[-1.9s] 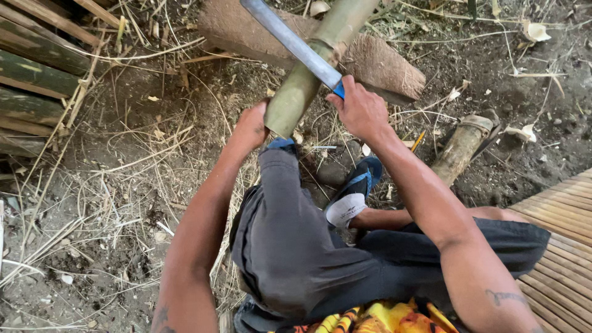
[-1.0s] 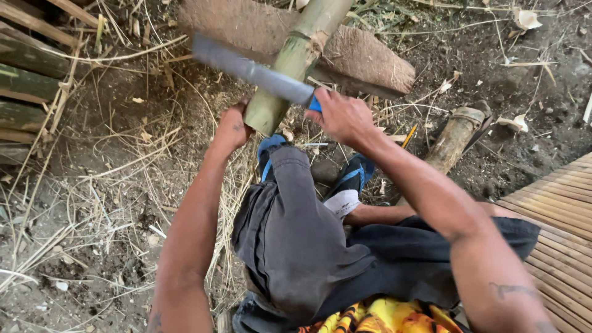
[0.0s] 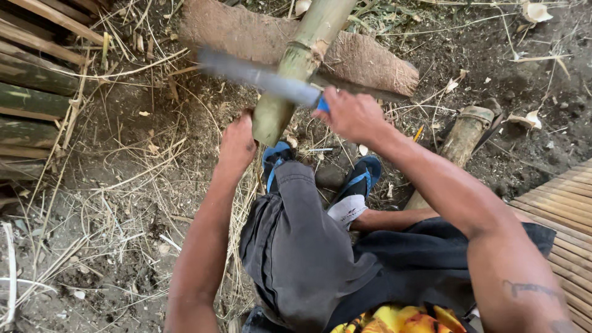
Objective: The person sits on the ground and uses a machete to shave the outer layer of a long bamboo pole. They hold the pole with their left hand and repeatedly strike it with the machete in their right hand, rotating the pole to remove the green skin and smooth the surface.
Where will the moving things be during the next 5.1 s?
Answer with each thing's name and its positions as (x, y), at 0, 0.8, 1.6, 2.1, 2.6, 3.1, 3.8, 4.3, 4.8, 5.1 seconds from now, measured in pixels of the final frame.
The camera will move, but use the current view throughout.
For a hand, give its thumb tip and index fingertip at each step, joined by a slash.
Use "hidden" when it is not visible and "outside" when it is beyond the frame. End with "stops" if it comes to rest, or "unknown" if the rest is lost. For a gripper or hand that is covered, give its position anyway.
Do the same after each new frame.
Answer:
blue-handled machete: (276, 82) (341, 22) (318, 30) (277, 74) (309, 35) (370, 20) (297, 55) (355, 31) (281, 71) (365, 25)
green bamboo pole: (300, 65) (300, 66) (300, 65) (303, 59) (296, 65) (293, 70) (305, 75) (301, 77) (306, 70) (303, 74)
left hand: (248, 130)/(253, 112) (249, 131)/(252, 111) (252, 140)/(257, 119) (257, 134)/(260, 128) (258, 142)/(257, 129) (247, 142)/(247, 122) (261, 139)/(262, 124) (268, 141)/(265, 125) (266, 141)/(266, 131) (266, 141)/(268, 132)
right hand: (311, 110)/(333, 100) (347, 52)/(364, 56) (339, 63)/(354, 72) (318, 105)/(340, 103) (342, 84)/(359, 83) (378, 53)/(396, 52) (325, 91)/(346, 92) (367, 61)/(384, 63) (316, 101)/(342, 94) (354, 50)/(369, 63)

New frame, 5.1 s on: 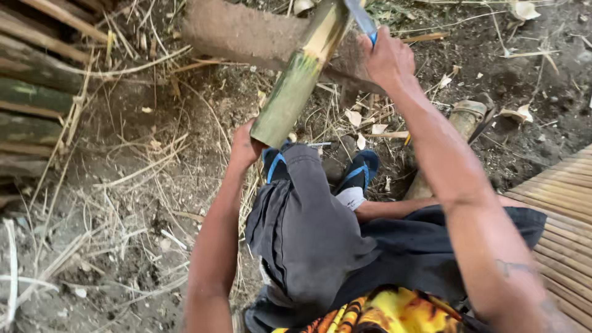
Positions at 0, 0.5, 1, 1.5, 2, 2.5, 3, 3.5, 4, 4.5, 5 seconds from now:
blue-handled machete: (363, 19) (282, 48) (348, 30) (282, 66) (323, 46) (295, 83) (339, 38) (324, 35) (284, 74) (278, 89) (364, 28)
green bamboo pole: (302, 68) (296, 67) (303, 70) (308, 65) (309, 73) (313, 73) (312, 72) (307, 70) stops
left hand: (266, 135)/(268, 127) (262, 129)/(263, 126) (257, 135)/(260, 115) (260, 129)/(265, 114) (260, 136)/(262, 112) (264, 138)/(266, 120) (264, 135)/(266, 117) (264, 134)/(268, 110) stops
right hand: (352, 43)/(367, 56) (316, 84)/(336, 80) (358, 60)/(377, 63) (319, 97)/(341, 90) (353, 80)/(369, 79) (335, 111)/(357, 101) (364, 62)/(382, 60) (345, 69)/(358, 71) (316, 98)/(339, 92) (324, 93)/(347, 83) (370, 47)/(383, 45)

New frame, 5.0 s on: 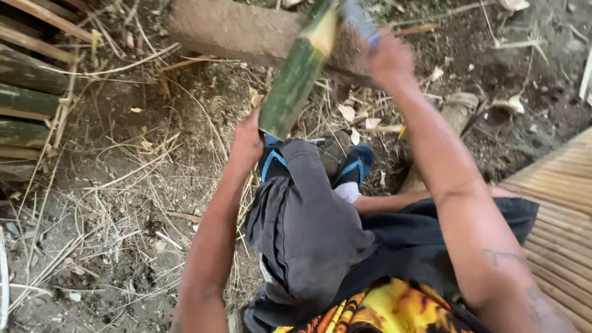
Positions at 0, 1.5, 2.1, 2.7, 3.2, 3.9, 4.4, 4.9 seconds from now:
blue-handled machete: (359, 20) (273, 92) (369, 22) (288, 66) (295, 34) (377, 4) (299, 27) (275, 67)
green bamboo pole: (302, 63) (310, 60) (311, 66) (313, 56) (310, 54) stops
left hand: (259, 126)/(263, 103) (293, 134)/(266, 109) (295, 134)/(268, 110) (299, 134)/(264, 109) (290, 130)/(253, 97) stops
right hand: (366, 40)/(379, 38) (323, 102)/(343, 93) (360, 42)/(374, 53) (327, 91)/(348, 88) (328, 78)/(348, 77) (369, 20)/(385, 35) (329, 67)/(347, 69) (320, 85)/(338, 84)

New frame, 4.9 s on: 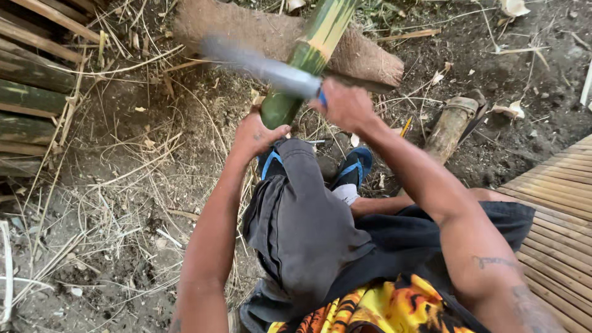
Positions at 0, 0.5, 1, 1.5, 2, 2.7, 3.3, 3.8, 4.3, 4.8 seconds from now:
blue-handled machete: (276, 72) (370, 27) (355, 23) (292, 72) (337, 35) (366, 21) (325, 37) (279, 89) (270, 100) (334, 34)
left hand: (288, 131)/(265, 106) (288, 132)/(262, 103) (287, 134)/(265, 111) (301, 133)/(263, 107) (296, 133)/(259, 99) (288, 137)/(256, 109) (289, 136)/(262, 110) (287, 133)/(266, 117) (284, 130)/(264, 107) (282, 130)/(266, 110)
right hand: (319, 90)/(337, 89) (363, 48)/(373, 60) (347, 55)/(368, 59) (329, 97)/(353, 88) (346, 62)/(358, 54) (367, 54)/(374, 58) (346, 66)/(364, 68) (319, 111)/(337, 101) (319, 91)/(337, 93) (353, 62)/(356, 65)

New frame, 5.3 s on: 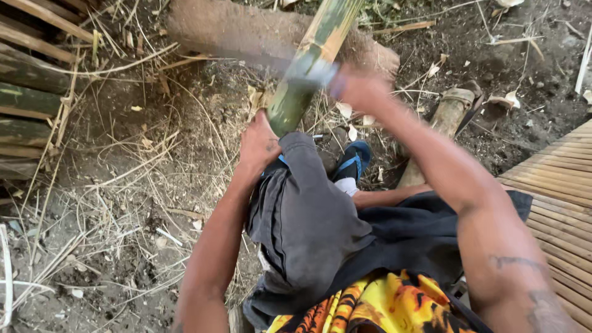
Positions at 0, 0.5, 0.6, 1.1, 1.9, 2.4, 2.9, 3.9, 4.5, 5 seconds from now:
blue-handled machete: (296, 68) (382, 12) (332, 29) (283, 73) (318, 43) (336, 35) (372, 52) (324, 36) (285, 62) (258, 90)
green bamboo pole: (311, 63) (315, 63) (314, 63) (309, 66) (312, 65) (312, 63) (306, 47) (279, 93) (272, 109) (268, 105)
left hand: (291, 131)/(264, 115) (297, 136)/(265, 114) (293, 137)/(265, 115) (291, 137)/(263, 115) (274, 141)/(261, 107) (292, 139)/(262, 113) (312, 79)/(281, 27) (266, 163)/(232, 122) (260, 173)/(229, 145) (256, 166)/(231, 147)
right hand: (326, 89)/(348, 88) (373, 25)/(394, 32) (350, 57)/(373, 60) (335, 86)/(351, 85) (345, 74)/(365, 69) (355, 65)/(377, 63) (364, 111)/(363, 109) (350, 84)/(361, 73) (317, 90)/(343, 83) (301, 106)/(319, 101)

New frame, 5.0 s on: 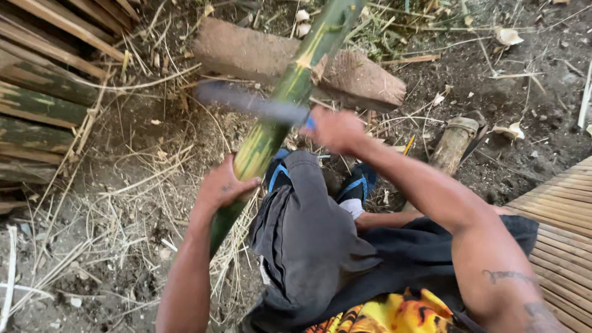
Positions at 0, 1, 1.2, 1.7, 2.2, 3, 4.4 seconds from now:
blue-handled machete: (266, 107) (249, 138) (347, 30) (363, 25) (362, 26) (259, 123) (284, 99)
green bamboo pole: (276, 122) (269, 125) (266, 130) (265, 129) (269, 126) (261, 135) (267, 134)
left hand: (260, 181)/(236, 161) (250, 176)/(239, 163) (252, 182)/(246, 161) (249, 180)/(246, 163) (259, 185)/(239, 162) (259, 185)/(224, 151) (260, 184)/(233, 151)
right hand: (308, 124)/(325, 120) (315, 113)/(325, 104) (348, 50)/(364, 56) (360, 52)/(371, 57) (368, 54)/(381, 62) (304, 134)/(323, 128) (331, 110)/(341, 98)

